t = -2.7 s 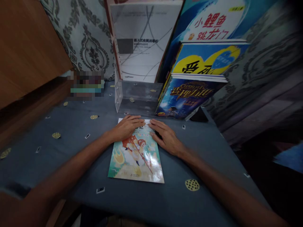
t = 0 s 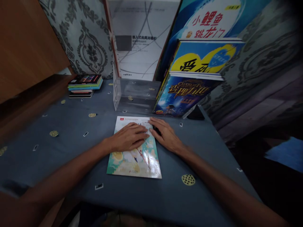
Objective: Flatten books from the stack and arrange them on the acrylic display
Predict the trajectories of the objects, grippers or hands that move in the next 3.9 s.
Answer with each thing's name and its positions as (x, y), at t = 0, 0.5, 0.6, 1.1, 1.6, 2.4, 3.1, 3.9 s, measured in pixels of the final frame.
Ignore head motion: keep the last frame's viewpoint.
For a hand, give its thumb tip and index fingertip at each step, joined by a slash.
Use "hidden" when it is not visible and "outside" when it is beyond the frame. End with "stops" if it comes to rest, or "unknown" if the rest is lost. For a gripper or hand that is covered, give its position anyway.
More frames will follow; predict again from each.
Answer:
green and white illustrated Journey to the West book: (134, 146) (134, 146) (134, 146) (136, 148) (138, 155) (142, 154) (141, 148) (138, 144)
left hand: (145, 141)/(150, 138) (128, 120)/(129, 118) (125, 117)/(126, 116) (121, 114)/(123, 114) (128, 120)/(122, 127) (132, 112)/(128, 122) (131, 115)/(135, 116) (127, 113)/(125, 113)
right hand: (150, 129)/(146, 122) (151, 130)/(147, 122) (151, 130)/(147, 122) (150, 130)/(145, 122) (150, 131)/(143, 124) (152, 128)/(147, 120) (155, 128)/(151, 117) (158, 127)/(153, 122)

